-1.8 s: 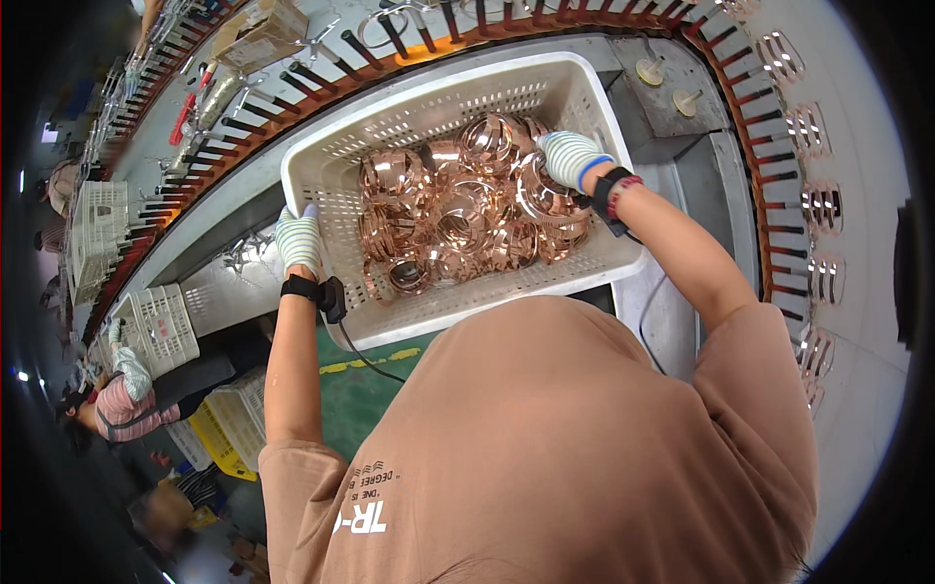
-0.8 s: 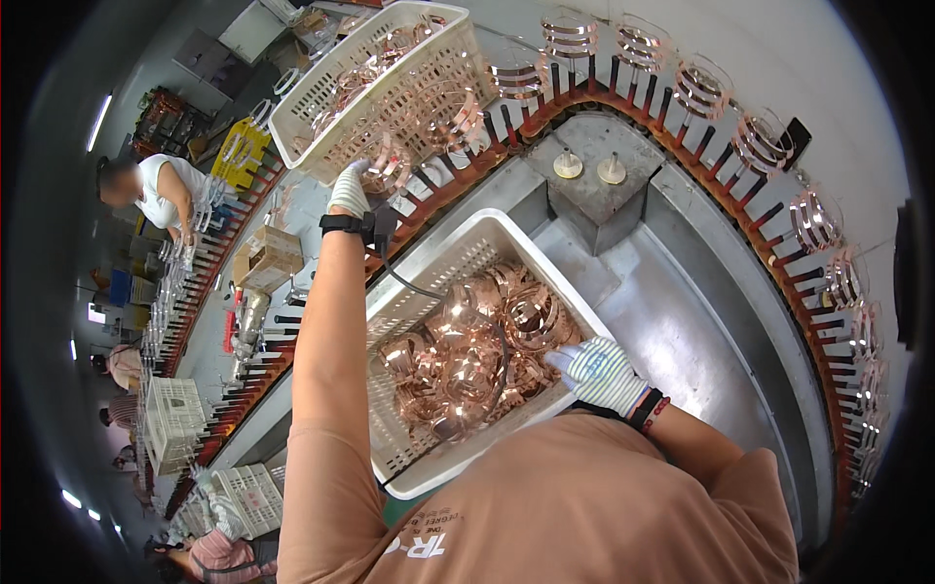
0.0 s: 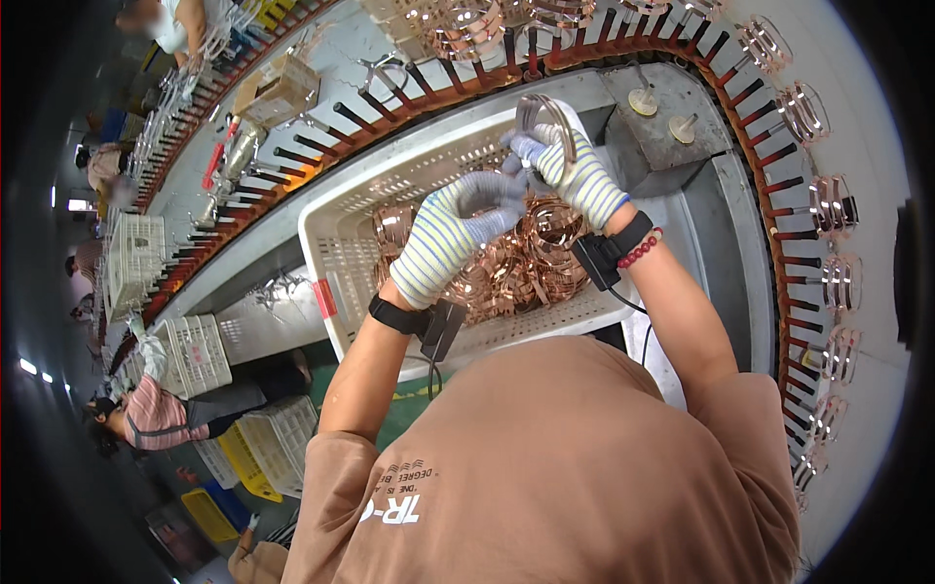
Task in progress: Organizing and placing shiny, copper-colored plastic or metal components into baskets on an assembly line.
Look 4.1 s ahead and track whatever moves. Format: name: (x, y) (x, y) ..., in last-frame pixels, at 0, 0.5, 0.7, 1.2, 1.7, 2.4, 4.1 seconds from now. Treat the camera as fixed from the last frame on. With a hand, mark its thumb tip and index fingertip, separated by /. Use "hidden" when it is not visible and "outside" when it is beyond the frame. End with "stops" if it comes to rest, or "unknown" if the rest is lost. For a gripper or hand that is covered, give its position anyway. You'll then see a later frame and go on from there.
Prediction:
copper ring component: (542, 134) (449, 195) (410, 221) (443, 253) (526, 297) (525, 300) (546, 268)
copper ring component: (467, 29) (467, 29) (467, 29) (467, 29) (299, 114) (300, 115) (300, 104)
left hand: (523, 216)/(518, 180) (450, 252)/(447, 235) (406, 276)/(399, 263) (316, 258)/(344, 220) (256, 128)/(260, 124) (276, 119)/(279, 103) (293, 68)/(304, 58)
right hand: (515, 148)/(512, 145) (471, 195)/(476, 201) (443, 212)/(436, 211) (432, 249)/(439, 245) (551, 300)/(548, 274) (555, 293)/(551, 269) (574, 265)/(573, 243)

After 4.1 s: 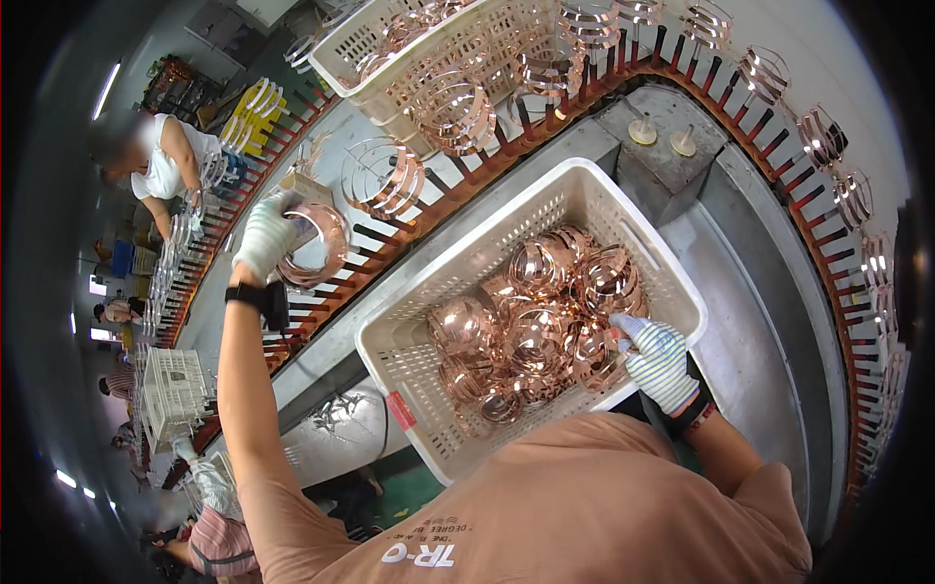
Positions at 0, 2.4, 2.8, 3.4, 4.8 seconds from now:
copper ring component: (311, 244) (462, 340) (437, 335) (446, 331) (446, 341)
bunch of copper rings: hidden (469, 154) (493, 91) (510, 76) (519, 186)
left hand: (297, 211)/(305, 197) (448, 326)/(451, 312) (459, 349)/(462, 322) (468, 361)/(475, 334) (469, 378)/(474, 352)
right hand: (623, 341)/(617, 320) (476, 99)/(477, 93) (530, 66)/(524, 63) (518, 65)/(529, 60) (543, 163)/(534, 152)

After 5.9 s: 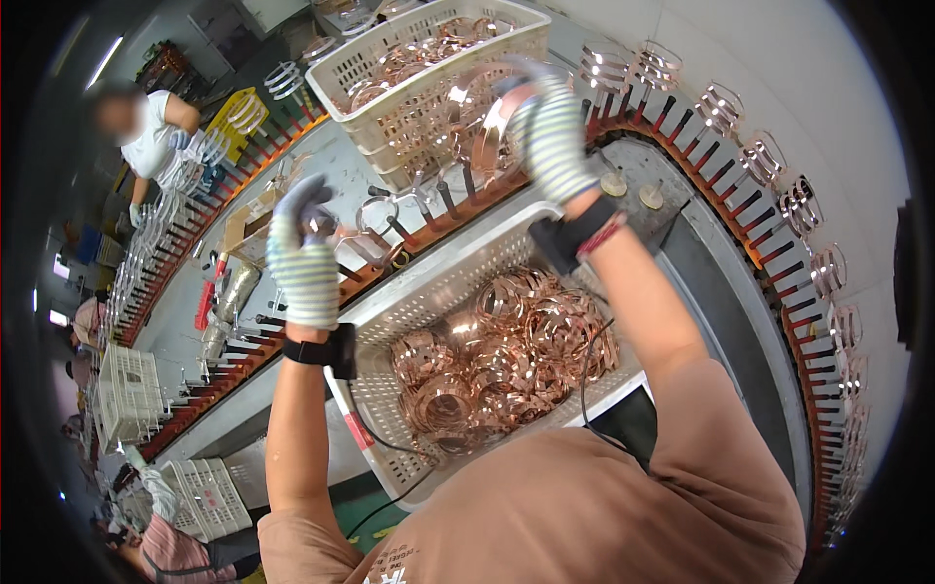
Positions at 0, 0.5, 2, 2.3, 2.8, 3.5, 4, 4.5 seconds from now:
copper ring component: (489, 114) (466, 118) hidden hidden hidden hidden hidden hidden
copper ring component: hidden (408, 178) (344, 305) (433, 403) (406, 420) hidden hidden hidden
bunch of copper rings: hidden hidden hidden hidden (480, 201) (484, 332) hidden hidden
bunch of copper rings: hidden hidden hidden hidden hidden hidden (529, 158) (620, 110)
left hand: (314, 215)/(320, 179) (378, 162)/(336, 138) (312, 280)/(308, 259) (438, 397)/(442, 379) (401, 412)/(402, 401) (414, 398)/(411, 373) (505, 132)/(496, 159) (524, 128)/(533, 112)
right hand: (510, 96)/(502, 64) (498, 108)/(495, 97) unknown

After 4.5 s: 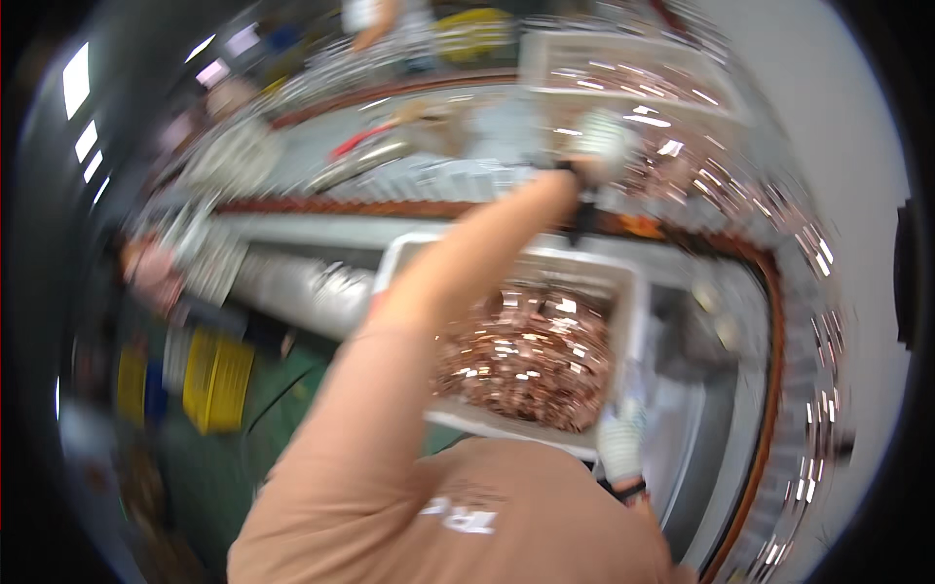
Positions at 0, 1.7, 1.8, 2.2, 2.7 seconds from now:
bunch of copper rings: (653, 165) (494, 155) (463, 158) (448, 262) (433, 347)
copper ring component: hidden (579, 153) (579, 153) (508, 154) (472, 293)
left hand: (567, 149)/(580, 140) (470, 137)/(466, 147) (424, 141)/(430, 137) (425, 239)/(435, 224) (419, 244)/(428, 241)
right hand: (609, 402)/(624, 362) (631, 247)/(643, 226) (584, 167)/(589, 171) (542, 139)/(550, 131) (501, 328)/(500, 300)

